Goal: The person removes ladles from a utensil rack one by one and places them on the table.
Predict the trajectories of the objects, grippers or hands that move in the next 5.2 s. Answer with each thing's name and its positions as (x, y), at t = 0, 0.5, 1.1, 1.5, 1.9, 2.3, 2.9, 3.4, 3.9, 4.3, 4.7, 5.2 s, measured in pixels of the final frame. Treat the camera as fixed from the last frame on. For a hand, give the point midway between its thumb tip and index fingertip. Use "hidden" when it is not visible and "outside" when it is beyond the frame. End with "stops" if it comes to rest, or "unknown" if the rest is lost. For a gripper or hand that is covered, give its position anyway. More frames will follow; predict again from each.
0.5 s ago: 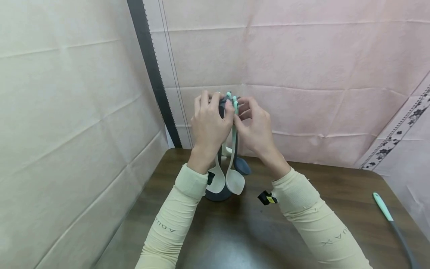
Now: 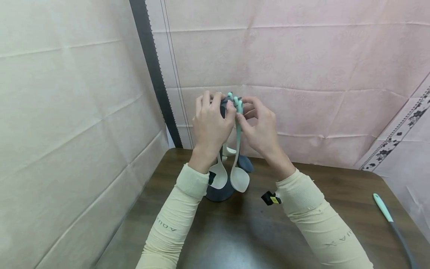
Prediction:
white ladle with mint handle: (237, 153) (243, 155) (247, 158) (252, 162) (257, 164) (259, 164) (264, 164) (269, 167) (277, 168) (283, 171) (294, 175) (300, 182)
dark ladle with mint handle: (240, 146) (240, 146) (240, 146) (228, 143) (236, 143) (233, 145) (231, 144) (230, 144) (228, 145) stops
right hand: (238, 107) (240, 108) (245, 112) (248, 116) (253, 118) (257, 117) (259, 117) (263, 120) (272, 120) (278, 123) (286, 125) (291, 131)

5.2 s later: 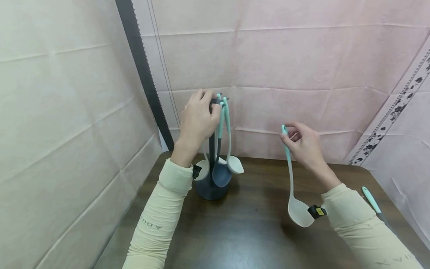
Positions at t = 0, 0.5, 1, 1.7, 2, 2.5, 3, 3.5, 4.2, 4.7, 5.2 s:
white ladle with mint handle: (292, 179) (296, 183) (306, 187) (318, 194) (324, 197) (334, 203) (347, 210) (358, 217) (363, 222) (363, 224) (364, 226)
right hand: (281, 129) (287, 132) (294, 136) (306, 141) (312, 146) (320, 153) (332, 158) (341, 164) (344, 178) (342, 182) (342, 186)

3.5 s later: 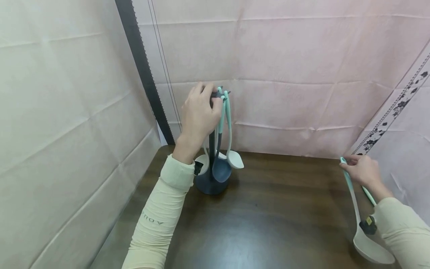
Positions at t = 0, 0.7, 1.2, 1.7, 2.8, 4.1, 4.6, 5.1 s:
white ladle with mint handle: (357, 213) (373, 227) (376, 234) (375, 237) (372, 237) (369, 237) stops
right hand: (342, 160) (344, 173) (342, 178) (341, 182) (339, 187) stops

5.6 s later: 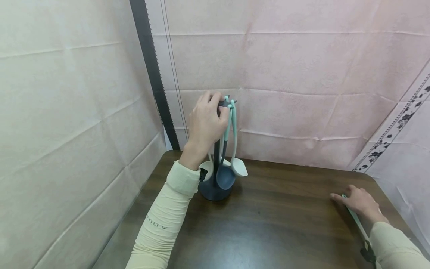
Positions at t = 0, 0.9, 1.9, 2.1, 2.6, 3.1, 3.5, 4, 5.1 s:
right hand: (340, 192) (329, 184) (310, 174) (307, 173) (299, 168) (293, 165) (289, 162) (283, 159) (270, 153)

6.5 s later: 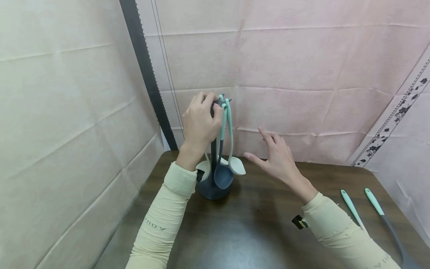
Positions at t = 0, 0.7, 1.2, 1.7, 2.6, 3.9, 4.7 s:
dark ladle with mint handle: (222, 147) (222, 147) (222, 147) (222, 147) (222, 147) (224, 152) (235, 154)
left hand: (216, 103) (217, 103) (216, 103) (217, 103) (216, 103) (216, 103) (225, 103)
right hand: (251, 140) (241, 134) (235, 129) (227, 127) (222, 116) (220, 113) (233, 113)

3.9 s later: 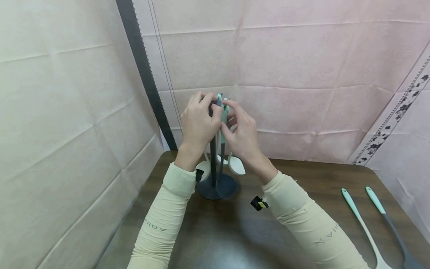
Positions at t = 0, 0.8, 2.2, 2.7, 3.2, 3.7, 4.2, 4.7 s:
dark ladle with mint handle: (223, 152) (234, 154) (250, 156) (258, 158) (262, 166) (264, 171) (267, 173) (270, 174)
left hand: (215, 102) (224, 103) (220, 102) (219, 100) (216, 99) stops
right hand: (219, 113) (232, 113) (251, 114) (258, 116) (261, 123) (261, 129) (263, 131) (267, 131)

